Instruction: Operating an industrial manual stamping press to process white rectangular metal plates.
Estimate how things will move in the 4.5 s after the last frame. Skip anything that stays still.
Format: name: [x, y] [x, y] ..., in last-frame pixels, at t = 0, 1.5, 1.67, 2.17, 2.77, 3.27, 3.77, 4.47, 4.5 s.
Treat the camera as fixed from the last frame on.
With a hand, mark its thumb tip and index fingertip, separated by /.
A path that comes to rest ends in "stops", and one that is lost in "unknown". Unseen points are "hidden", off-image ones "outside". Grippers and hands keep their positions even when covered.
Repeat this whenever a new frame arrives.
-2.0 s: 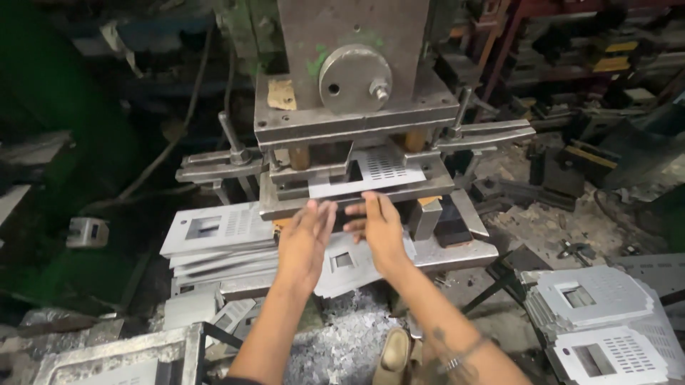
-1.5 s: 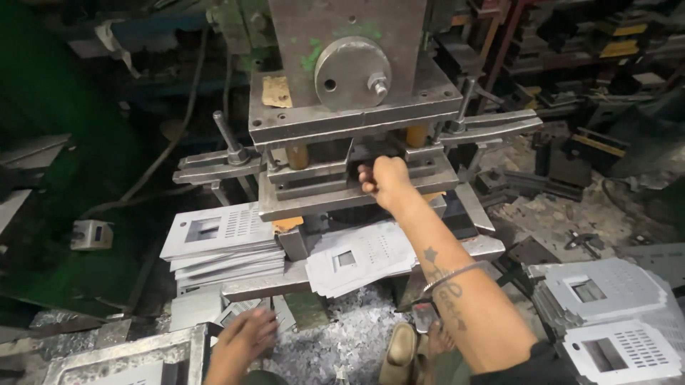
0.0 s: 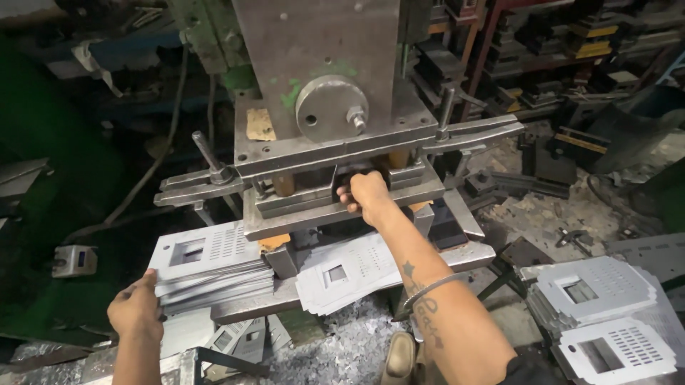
white slotted metal plate: [360, 167] [355, 267] [355, 267] [355, 267] [355, 267] [355, 267] hidden hidden hidden
white slotted metal plate: [207, 249] [350, 180] [359, 164] [363, 162] [365, 165] [367, 164] [354, 259] [356, 266] [356, 266]
white slotted metal plate: hidden [211, 246] [211, 246] [211, 246] [211, 246] [211, 246] [202, 260] [186, 268] [188, 267]
left hand: [152, 271]/[152, 279] [290, 235]/[306, 234] [286, 274]/[301, 272] unknown
right hand: [356, 182]/[346, 184] [360, 189]/[354, 200] [353, 178]/[350, 190] [359, 176]/[353, 176] [358, 177]/[352, 180] [361, 175]/[355, 174] [386, 276]/[378, 283] [390, 315]/[382, 328] [389, 315]/[382, 328]

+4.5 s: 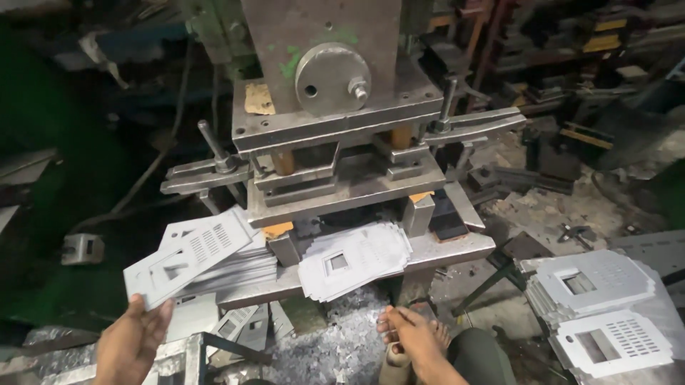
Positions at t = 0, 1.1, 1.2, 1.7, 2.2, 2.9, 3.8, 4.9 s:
white slotted metal plate: [190, 258] [171, 269] [234, 252] [362, 171] [368, 155] [368, 157] [369, 218] [358, 258]
white slotted metal plate: hidden hidden [171, 268] [171, 268] [171, 268] [188, 260] [152, 287] [365, 156]
left hand: [134, 298]/[151, 302] [156, 299]/[172, 293] [181, 291]/[197, 284] [309, 227]/[321, 225] [238, 348]/[250, 342] [115, 309]/[133, 308] [102, 350]/[105, 340] [267, 289]/[281, 284]
right hand: [390, 310]/[382, 322] [384, 310]/[376, 318] [373, 301]/[363, 305] [364, 179]/[359, 183] [367, 170]/[362, 166] [362, 171]/[358, 167] [391, 242]/[392, 252] [358, 170]/[352, 172]

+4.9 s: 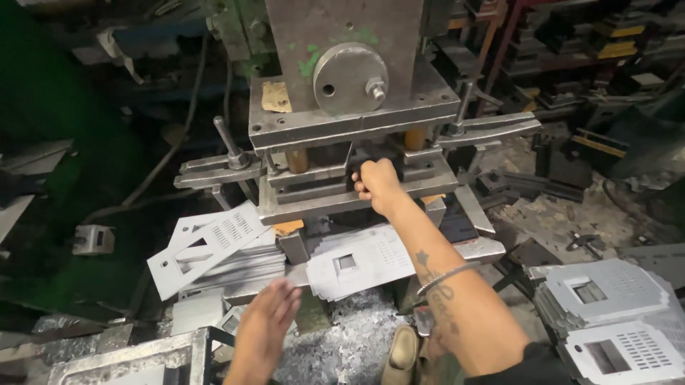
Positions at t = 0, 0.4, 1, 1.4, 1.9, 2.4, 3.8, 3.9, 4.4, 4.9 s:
white slotted metal plate: [372, 156] [375, 155] [373, 156] [376, 154] [365, 245] [358, 258] [358, 258] [358, 258] [358, 258] hidden
white slotted metal plate: [209, 249] [209, 249] [209, 249] [204, 249] [129, 292] [353, 208] [375, 155] [375, 155] [365, 164] [364, 255]
white slotted metal plate: hidden hidden hidden hidden [211, 245] [211, 245] [211, 245] [206, 246] [189, 268] [199, 270]
left hand: [271, 286]/[284, 282] [196, 338]/[205, 334] [136, 293]/[164, 291] [156, 302]/[164, 299] [68, 351]/[79, 340] [282, 241]/[298, 238] [144, 294]/[168, 293] [150, 294]/[165, 291] [142, 320]/[149, 312] [150, 331]/[158, 319]
right hand: [364, 170]/[359, 172] [368, 172]/[364, 168] [367, 173]/[362, 168] [368, 165]/[364, 162] [390, 269]/[386, 280] [366, 247]/[357, 256] [370, 169]/[363, 166] [370, 169]/[364, 165] [371, 171]/[368, 172] [385, 275]/[377, 286]

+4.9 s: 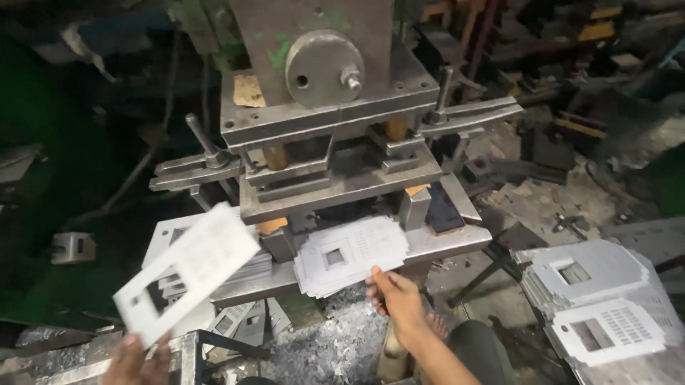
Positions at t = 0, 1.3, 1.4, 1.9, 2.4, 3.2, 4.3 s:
white slotted metal plate: [186, 275] [358, 150] [357, 151] [355, 152] [341, 183] [345, 256] [345, 256]
white slotted metal plate: [173, 233] [173, 233] [173, 233] [173, 233] [173, 233] [191, 252] [345, 202]
left hand: [141, 339]/[149, 327] [210, 345]/[223, 343] [206, 335]/[219, 333] [176, 267]/[136, 270] [164, 268]/[139, 275] [149, 306]/[152, 301] [286, 234]/[295, 231]
right hand: [376, 270]/[368, 280] [351, 165]/[346, 163] [351, 166]/[345, 163] [350, 167]/[342, 163] [363, 194]/[359, 201] [442, 215]/[463, 196] [357, 231]/[349, 234]

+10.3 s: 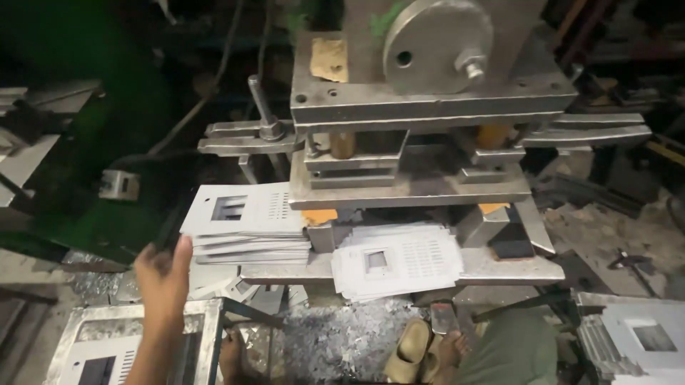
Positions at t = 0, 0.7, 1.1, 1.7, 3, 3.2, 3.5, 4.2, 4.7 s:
white slotted metal plate: [242, 207] [186, 231] [353, 233] [425, 141] [421, 146] [418, 148] [402, 196] [396, 258] [396, 258]
white slotted metal plate: hidden [262, 203] [262, 203] [262, 203] [215, 226] [219, 238] [186, 250] [423, 177] [431, 143]
left hand: [187, 250]/[168, 252] [117, 269]/[131, 267] [268, 262]/[282, 262] [332, 241]/[347, 235] [146, 258]/[153, 255] [151, 280]/[161, 278] [120, 309]/[137, 300] [345, 203]/[358, 200] [225, 225]/[230, 220]

